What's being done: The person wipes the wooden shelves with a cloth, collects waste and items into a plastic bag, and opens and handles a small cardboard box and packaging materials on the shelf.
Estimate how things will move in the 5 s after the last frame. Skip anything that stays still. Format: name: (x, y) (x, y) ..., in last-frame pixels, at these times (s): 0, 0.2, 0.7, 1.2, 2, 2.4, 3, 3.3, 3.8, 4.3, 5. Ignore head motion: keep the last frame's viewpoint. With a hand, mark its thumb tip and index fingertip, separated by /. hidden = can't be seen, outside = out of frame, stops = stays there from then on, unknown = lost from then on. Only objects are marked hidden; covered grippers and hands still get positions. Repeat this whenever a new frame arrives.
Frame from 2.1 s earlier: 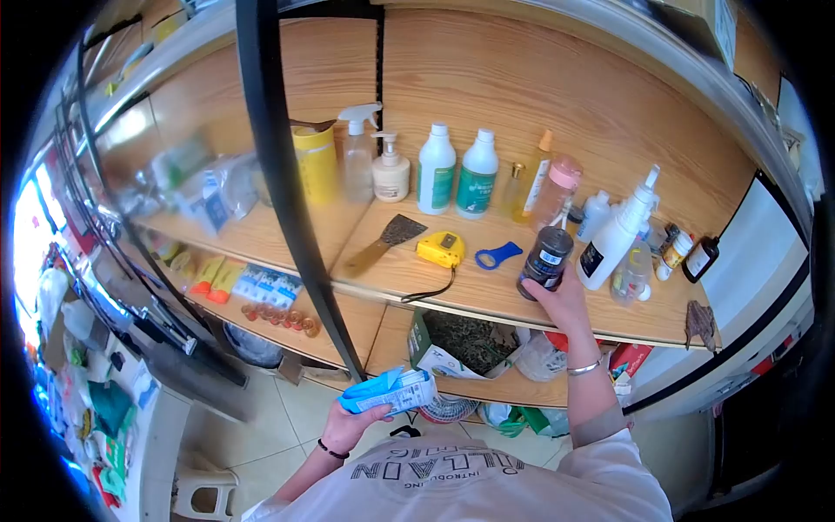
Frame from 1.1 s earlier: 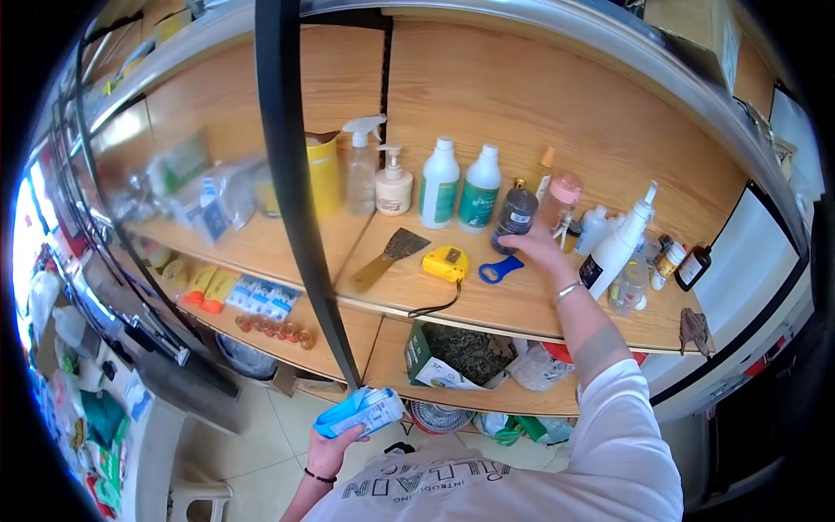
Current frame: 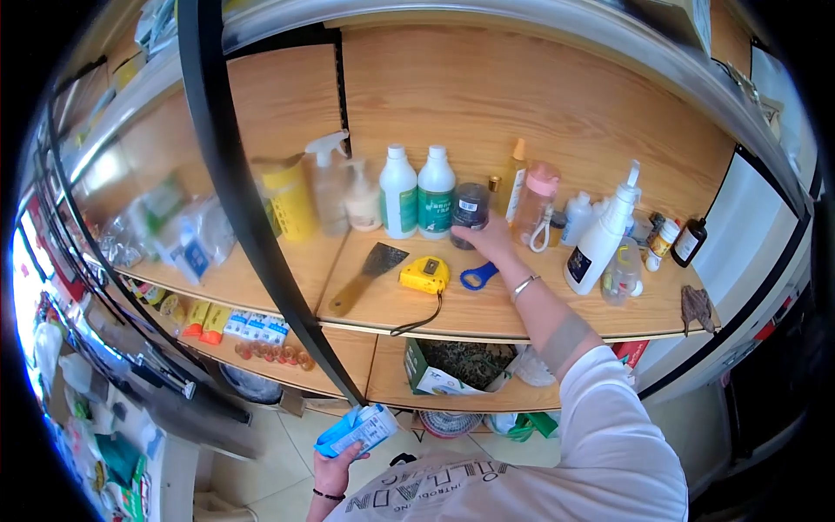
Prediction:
blue and white plastic packet: (356, 431) (356, 429) (354, 415) (391, 410) (409, 426) (413, 418) (431, 412) (438, 411) (414, 408) (418, 387) (446, 378)
left hand: (360, 444)/(355, 427) (359, 442)/(354, 426) (360, 432)/(354, 410) (396, 423)/(390, 398) (407, 421)/(408, 404) (402, 434)/(393, 398) (411, 426)/(408, 410) (421, 428)/(418, 408) (414, 414)/(413, 393) (409, 406)/(406, 391) (417, 403)/(412, 382)
right hand: (455, 231)/(475, 214) (459, 228)/(486, 211) (477, 221)/(483, 216) (421, 415)/(418, 385) (430, 432)/(430, 410) (434, 424)/(435, 404) (452, 404)/(450, 407) (455, 402)/(451, 397) (440, 421)/(438, 405) (441, 399)/(435, 388) (460, 382)/(457, 369)

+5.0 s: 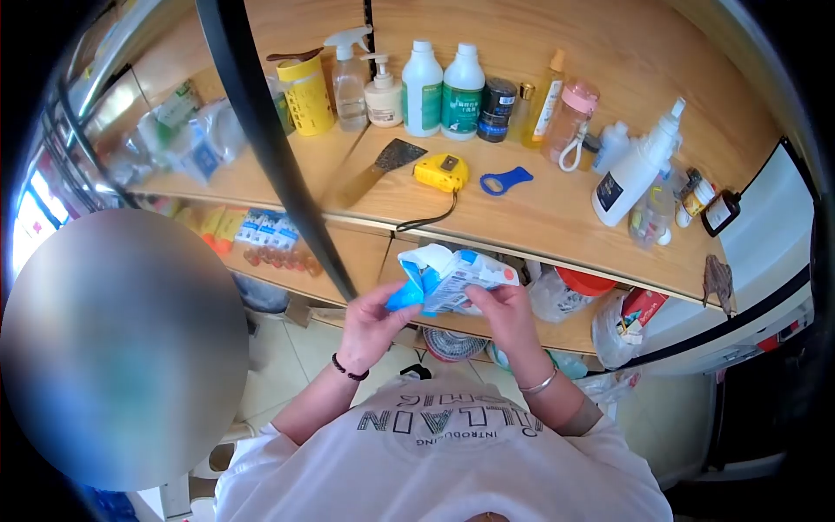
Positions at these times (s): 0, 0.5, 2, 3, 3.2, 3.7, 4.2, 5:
blue and white plastic packet: (450, 279) (444, 297) (155, 151) (202, 111) stops
blue bottle opener: (505, 180) (505, 180) (505, 180) (505, 180) (497, 185) (523, 188) (523, 278) (474, 340)
yellow tape measure: (442, 172) (442, 172) (442, 172) (442, 172) (442, 172) (442, 172) (455, 174) (396, 322)
left hand: (416, 310)/(414, 285) (420, 319)/(418, 295) (157, 175)/(148, 166) (227, 212)/(223, 202) (287, 251)/(286, 241) (366, 260)/(368, 247) (465, 193)/(456, 153) (379, 316)/(399, 295)
right hand: (466, 292)/(465, 277) (466, 314)/(466, 285) (509, 214)/(513, 216) (504, 212)/(510, 215) (503, 188)/(499, 169) (527, 184)/(524, 194) (534, 288)/(530, 275) (475, 354)/(469, 343)

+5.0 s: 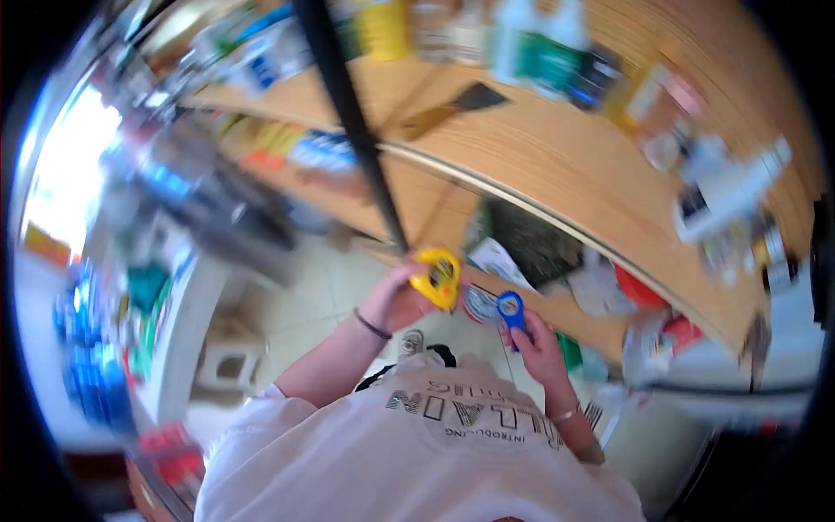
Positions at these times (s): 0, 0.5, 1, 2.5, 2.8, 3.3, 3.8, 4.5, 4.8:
blue bottle opener: (513, 316) (332, 302) (255, 287) (222, 328) (237, 343) (195, 310) (200, 289) hidden hidden
yellow tape measure: (437, 278) (344, 336) (259, 311) (214, 245) (216, 242) (217, 245) (222, 239) (218, 250) (224, 265)
white desk drawer: hidden (180, 303) (180, 303) (219, 312) (226, 328) (173, 293) (173, 293) (173, 293) hidden
left hand: (420, 268)/(448, 250) (327, 306)/(350, 303) (240, 290)/(256, 287) (214, 332)/(214, 329) (232, 341)/(233, 339) (186, 313)/(190, 310) (194, 303)/(209, 305) (206, 259)/(220, 259) (217, 268)/(225, 262)
right hand: (510, 333)/(507, 318) (332, 307)/(329, 296) (250, 300)/(255, 284) (207, 232)/(213, 240) (209, 230)/(213, 238) (208, 234)/(209, 242) (217, 221)/(213, 232) (213, 243)/(221, 242) (218, 261)/(226, 257)

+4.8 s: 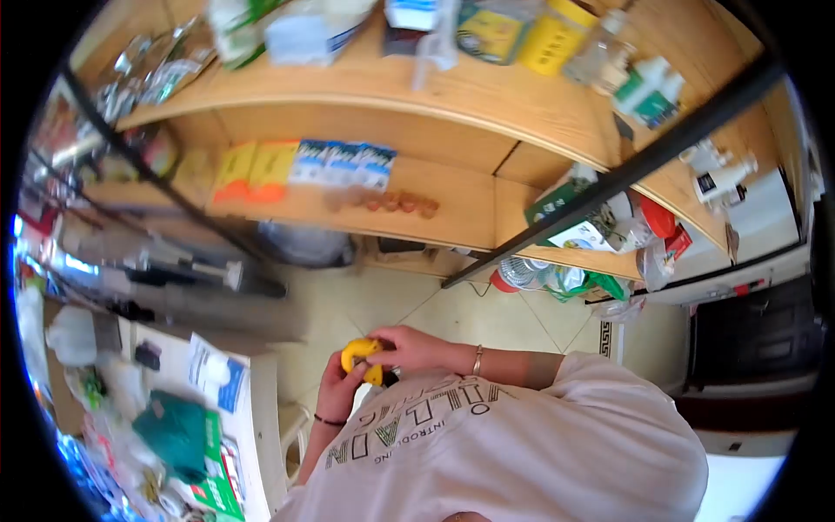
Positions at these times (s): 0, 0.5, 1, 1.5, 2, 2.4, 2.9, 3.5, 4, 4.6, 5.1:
yellow tape measure: (364, 359) (546, 343) (633, 344) (673, 328) (701, 346) (718, 333) (755, 305) (774, 271) stops
left hand: (367, 368)/(364, 353) (557, 335)/(554, 332) (647, 334)/(638, 337) (681, 306)/(678, 303) (689, 314)/(688, 310) (692, 330)/(690, 326) (695, 311)/(692, 306) (691, 307)/(686, 308) (698, 325)/(695, 319) (685, 329)/(681, 324) (687, 344)/(682, 339)
right hand: (371, 359)/(365, 346) (573, 354)/(565, 343) (646, 353)/(637, 350) (682, 333)/(676, 330) (708, 349)/(703, 350) (723, 337)/(718, 339) (755, 307)/(755, 306) (774, 275)/(776, 271) (772, 265)/(775, 262) (776, 259)/(784, 260) (759, 282)/(761, 280)

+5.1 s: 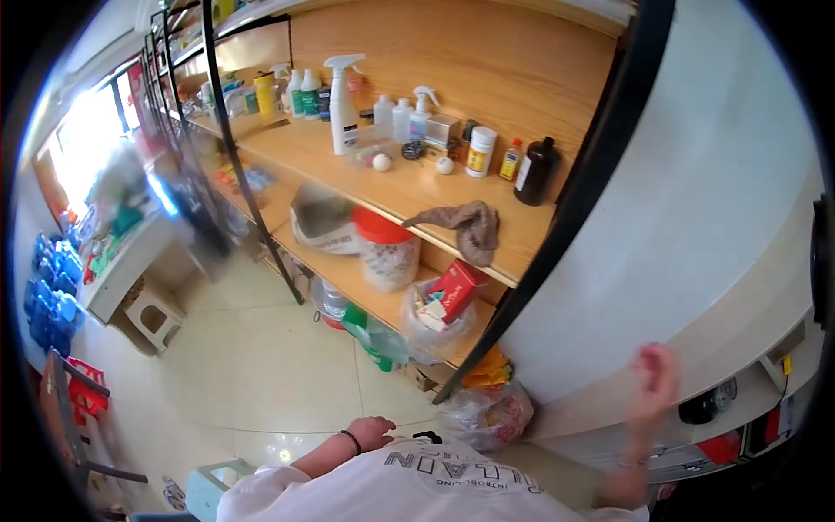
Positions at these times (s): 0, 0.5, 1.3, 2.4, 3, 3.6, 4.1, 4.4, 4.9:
white ping-pong ball: (445, 166) (445, 166) (445, 166) (280, 203) (270, 227) (206, 225) (160, 219) (162, 210) (170, 172)
white ping-pong ball: (381, 162) (381, 162) (381, 162) (275, 197) (256, 236) (207, 238) (167, 225) (162, 221) (169, 181)
steel wool scrubber: (412, 150) (412, 150) (412, 150) (412, 150) (414, 150) (260, 182) (201, 221) (197, 212) (196, 183)
left hand: (391, 441)/(393, 431) (311, 431)/(314, 422) (273, 302)/(276, 295) (260, 193)/(281, 205) (260, 219)/(277, 219) (200, 222)/(209, 218) (154, 220)/(162, 213) (157, 210)/(165, 203) (167, 172)/(175, 167)
right hand: (640, 361)/(647, 351) (395, 229)/(396, 222) (418, 165)/(424, 147) (267, 202)/(277, 191) (407, 155)/(414, 141) (262, 185)/(267, 178) (203, 222)/(205, 218) (199, 212)/(201, 209) (197, 182)/(199, 181)

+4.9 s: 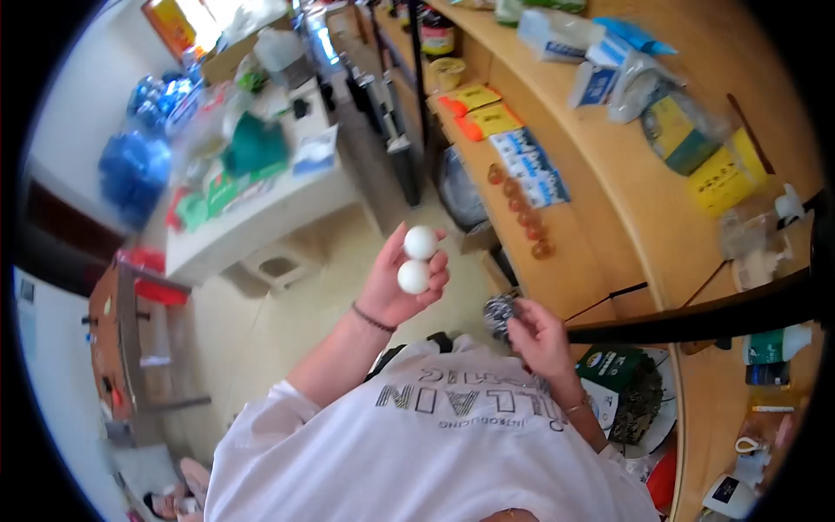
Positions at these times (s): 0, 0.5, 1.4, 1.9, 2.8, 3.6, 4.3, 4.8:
white ping-pong ball: (420, 243) (435, 149) (446, 21) hidden hidden hidden hidden hidden
white ping-pong ball: (414, 277) (422, 168) (433, 36) hidden hidden hidden hidden hidden
steel wool scrubber: (501, 313) (531, 157) outside hidden hidden hidden hidden hidden
left hand: (405, 227)/(444, 235) (430, 140)/(445, 145) (444, 25)/(462, 20) (564, 32)/(585, 38) outside (532, 430)/(556, 428) (636, 502)/(650, 504) (650, 490)/(662, 491)
right hand: (509, 324)/(510, 307) (536, 176)/(545, 157) (533, 11)/outside (520, 192)/(530, 187) (488, 231)/(495, 237) (464, 489)/(473, 491) outside unknown

